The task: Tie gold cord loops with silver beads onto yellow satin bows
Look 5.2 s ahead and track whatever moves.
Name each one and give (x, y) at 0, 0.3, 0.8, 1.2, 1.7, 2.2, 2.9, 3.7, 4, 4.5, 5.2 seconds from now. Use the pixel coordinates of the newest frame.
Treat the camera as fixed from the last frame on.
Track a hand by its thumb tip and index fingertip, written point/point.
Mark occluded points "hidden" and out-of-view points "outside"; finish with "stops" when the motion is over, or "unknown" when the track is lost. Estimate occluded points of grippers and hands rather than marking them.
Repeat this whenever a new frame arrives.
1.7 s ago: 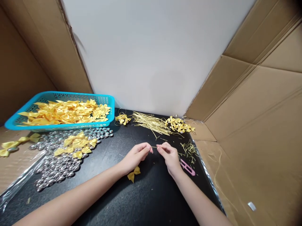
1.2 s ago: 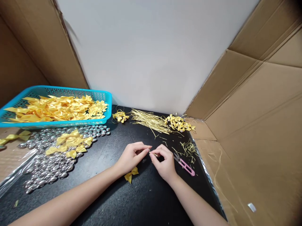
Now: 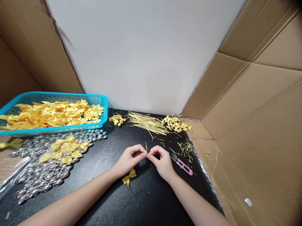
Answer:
thin gold cord: (147, 151) (147, 151) (146, 150) (147, 152) (148, 151) (148, 152) (148, 153) (146, 158) (144, 161) (143, 162) (148, 154)
left hand: (148, 153)/(146, 159) (148, 153)/(145, 158) (148, 152)/(146, 156) (148, 154)/(146, 157) (147, 151)/(148, 153) (148, 155)/(148, 158) (148, 153)/(145, 158) (149, 162)/(145, 168) (150, 168)/(142, 173) (150, 171)/(144, 174) (149, 159)/(146, 164)
right hand: (147, 155)/(150, 157) (149, 152)/(152, 154) (148, 154)/(154, 152) (148, 153)/(154, 151) (149, 152)/(154, 151) (150, 152)/(153, 151) (154, 153)/(145, 155) (146, 157)/(144, 156) (143, 162)/(142, 162) (142, 163)/(142, 166) (153, 148)/(153, 151)

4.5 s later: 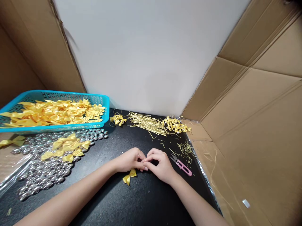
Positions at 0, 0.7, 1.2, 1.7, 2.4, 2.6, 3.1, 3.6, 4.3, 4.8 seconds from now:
thin gold cord: (144, 162) (149, 154) (148, 153) (149, 154) (149, 153) (149, 151) (149, 151) (149, 153) stops
left hand: (150, 170)/(144, 173) (150, 158)/(147, 163) (149, 158)/(146, 163) (149, 157)/(146, 161) (148, 153)/(145, 158) (148, 152)/(145, 157) (148, 153)/(146, 157) (148, 154)/(145, 158) stops
right hand: (143, 162)/(142, 165) (153, 148)/(153, 151) (148, 157)/(154, 147) (152, 155)/(155, 146) (152, 154)/(156, 147) (151, 156)/(157, 147) (153, 151)/(157, 149) (153, 151)/(156, 149) (155, 149)/(158, 148) (156, 149)/(159, 147)

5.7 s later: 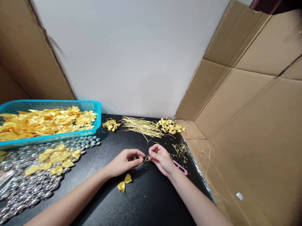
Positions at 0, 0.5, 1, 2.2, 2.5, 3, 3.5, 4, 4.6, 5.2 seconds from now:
thin gold cord: (145, 161) (143, 165) (144, 165) (146, 163) (146, 163) (147, 164) (148, 164) (151, 165) (144, 162) (134, 162)
left hand: (144, 160)/(145, 159) (148, 163)/(147, 164) (147, 164)/(145, 162) (146, 167)/(147, 162) (146, 167)/(146, 163) (146, 170)/(146, 167) (146, 171)/(145, 169) (146, 170)/(145, 169) (144, 165)/(143, 161) (131, 163)/(133, 160)
right hand: (149, 153)/(153, 151) (147, 156)/(151, 153) (146, 156)/(150, 154) (150, 152)/(154, 150) (150, 153)/(153, 150) (151, 152)/(155, 149) (153, 149)/(157, 147) (156, 147)/(160, 145) (148, 162)/(148, 164) (140, 164)/(142, 167)

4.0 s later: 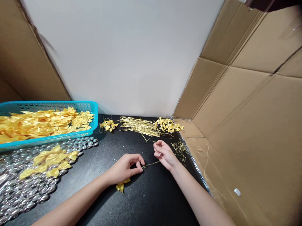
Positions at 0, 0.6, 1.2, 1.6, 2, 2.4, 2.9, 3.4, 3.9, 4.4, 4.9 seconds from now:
thin gold cord: (149, 164) (143, 162) (132, 162) (125, 171) (137, 163) (137, 167) (135, 170) (136, 171) (136, 168) stops
left hand: (145, 170)/(144, 169) (143, 165)/(142, 161) (130, 163)/(131, 160) (116, 178)/(125, 165) (137, 160)/(135, 173) (137, 170)/(140, 173) (137, 171)/(136, 177) (136, 169)/(134, 178) (136, 168)/(135, 176) (134, 170)/(134, 176) (133, 170)/(133, 175)
right hand: (154, 146)/(158, 145) (146, 161)/(146, 164) (139, 164)/(140, 167) (140, 164)/(142, 168) (142, 162)/(142, 168) (139, 168)/(139, 174) (134, 174)/(136, 169) (133, 174)/(139, 173) (138, 169)/(140, 170) (141, 167)/(135, 171) (141, 167)/(133, 172)

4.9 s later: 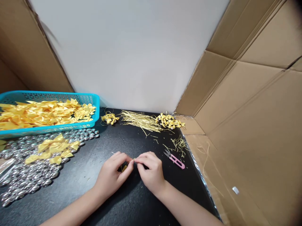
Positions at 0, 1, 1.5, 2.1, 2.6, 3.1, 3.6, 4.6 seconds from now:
left hand: (132, 162)/(131, 167) (136, 159)/(135, 167) (132, 159)/(132, 165) (129, 156)/(128, 163) (130, 157)/(129, 164) (135, 161)/(134, 167) stops
right hand: (140, 160)/(132, 164) (135, 159)/(133, 156) (134, 161)/(130, 160) (134, 165)/(127, 161) (135, 162)/(128, 161) (136, 160)/(133, 158) (135, 158)/(135, 159) (136, 161)/(134, 160)

